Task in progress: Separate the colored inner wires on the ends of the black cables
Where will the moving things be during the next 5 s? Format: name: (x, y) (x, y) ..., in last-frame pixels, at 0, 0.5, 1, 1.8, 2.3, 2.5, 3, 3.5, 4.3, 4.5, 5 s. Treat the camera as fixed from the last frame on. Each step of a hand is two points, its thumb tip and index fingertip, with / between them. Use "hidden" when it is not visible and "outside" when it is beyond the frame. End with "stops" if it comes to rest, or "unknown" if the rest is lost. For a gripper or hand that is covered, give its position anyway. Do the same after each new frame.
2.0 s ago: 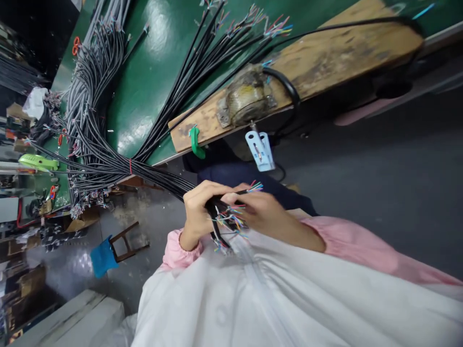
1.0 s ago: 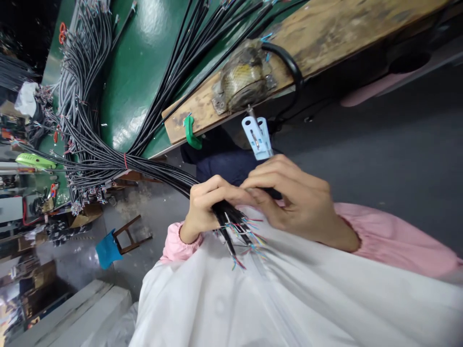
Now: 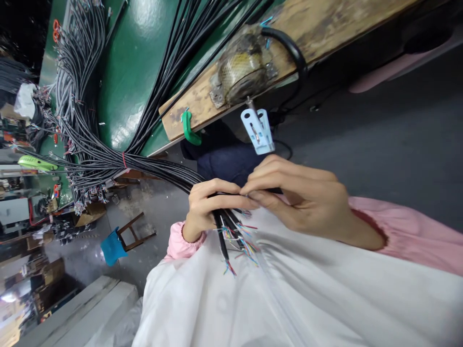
left hand: (244, 212)/(250, 205) (248, 217)/(253, 214) (244, 202)/(244, 186) (250, 195)/(241, 179) (266, 191)/(248, 189) (271, 191)/(249, 189) (271, 191)/(251, 188) (269, 196)/(255, 184) (267, 194)/(252, 185) (266, 197)/(251, 188) (264, 192)/(250, 187)
right hand: (242, 189)/(242, 198) (246, 193)/(236, 197) (244, 190)/(243, 198) (245, 182)/(239, 192) (263, 173)/(260, 184) (261, 184)/(263, 192) (262, 175)/(258, 187) (262, 172)/(255, 185) (257, 173)/(254, 186) (255, 174)/(259, 189) (254, 174)/(248, 186)

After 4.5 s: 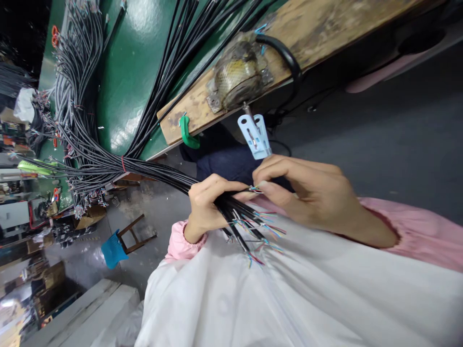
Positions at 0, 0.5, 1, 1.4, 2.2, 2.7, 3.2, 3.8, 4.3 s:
left hand: (265, 201)/(250, 192) (263, 197)/(249, 191) (263, 198)/(245, 190) (262, 203)/(247, 193) (253, 192)/(244, 192) (240, 181)/(239, 183) (246, 188)/(239, 185) (247, 190)/(240, 186) (242, 181)/(243, 179)
right hand: (253, 179)/(258, 193) (252, 178)/(247, 191) (253, 177)/(249, 190) (247, 179)/(245, 188) (243, 180)/(243, 191) (253, 176)/(251, 190) (252, 180)/(235, 184) (237, 182)/(241, 188) (247, 184)/(243, 198)

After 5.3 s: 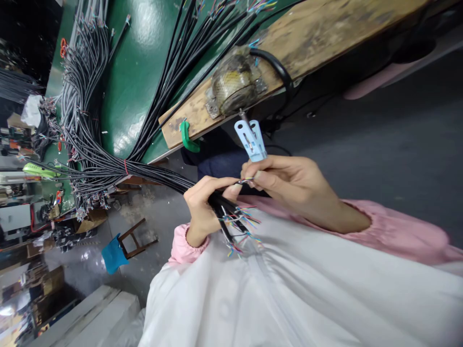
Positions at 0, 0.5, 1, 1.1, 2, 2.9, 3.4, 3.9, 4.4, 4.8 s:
left hand: (241, 184)/(241, 183) (247, 189)/(241, 185) (244, 188)/(244, 189) (242, 188)/(245, 190) (247, 195)/(243, 190) (254, 195)/(249, 191) (241, 191)/(241, 191) (258, 205)/(246, 193) (265, 210)/(258, 195) (266, 205)/(255, 193)
right hand: (249, 176)/(244, 184) (249, 186)/(249, 189) (245, 179)/(245, 190) (247, 179)/(245, 189) (251, 183)/(241, 190) (250, 180)/(248, 195) (242, 185)/(243, 181) (255, 184)/(253, 186) (266, 180)/(259, 184) (259, 184)/(255, 198)

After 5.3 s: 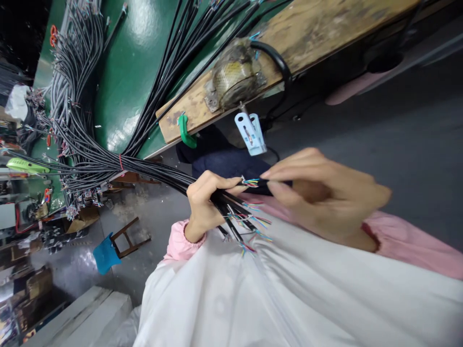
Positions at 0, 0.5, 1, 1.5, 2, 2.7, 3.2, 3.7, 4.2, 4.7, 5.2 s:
left hand: (254, 184)/(245, 187) (252, 190)/(247, 187) (256, 196)/(239, 191) (249, 190)/(236, 188) (259, 190)/(246, 181) (256, 195)/(245, 198) (253, 203)/(236, 195) (255, 193)/(236, 188) (254, 188)/(246, 181) (259, 204)/(245, 188) (258, 196)/(249, 195)
right hand: (257, 178)/(255, 188) (244, 181)/(243, 192) (242, 180)/(241, 180) (235, 178)/(237, 183) (245, 171)/(238, 178) (254, 180)/(250, 190) (249, 172)/(238, 177) (243, 179)/(240, 192) (240, 172)/(239, 181) (250, 177)/(249, 184) (269, 170)/(261, 180)

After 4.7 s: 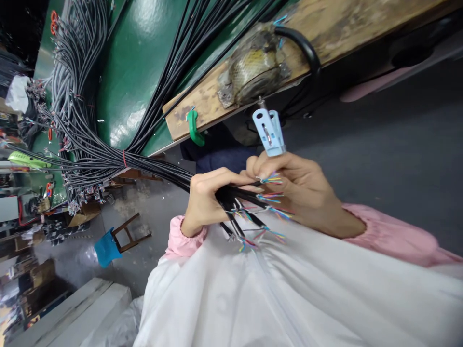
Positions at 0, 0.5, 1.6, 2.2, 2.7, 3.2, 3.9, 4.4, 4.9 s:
left hand: (273, 208)/(255, 189) (272, 199)/(261, 197) (281, 210)/(261, 203) (269, 206)/(258, 202) (272, 204)/(258, 198) (268, 203)/(254, 195) (266, 199)/(250, 194) (265, 200)/(252, 191) (269, 205)/(261, 191)
right hand: (267, 179)/(263, 186) (289, 173)/(275, 182) (261, 183)/(277, 199) (266, 189)/(259, 199) (271, 188)/(261, 198) unknown

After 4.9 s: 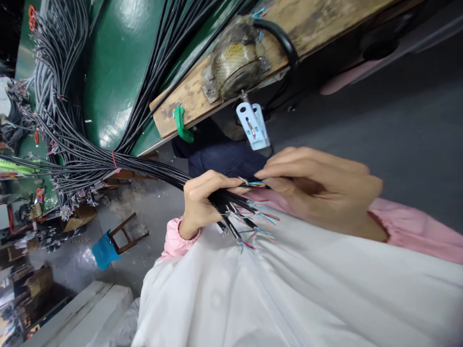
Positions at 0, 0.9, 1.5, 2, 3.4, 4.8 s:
left hand: (256, 199)/(249, 186) (254, 196)/(245, 186) (251, 185)/(240, 181) (250, 182)/(240, 181) (251, 181)/(236, 180) (249, 186)/(238, 184)
right hand: (255, 174)/(245, 184) (250, 181)/(242, 190) (244, 178)/(240, 181) (246, 172)/(235, 181) (238, 172)/(237, 186) (239, 171)/(235, 182)

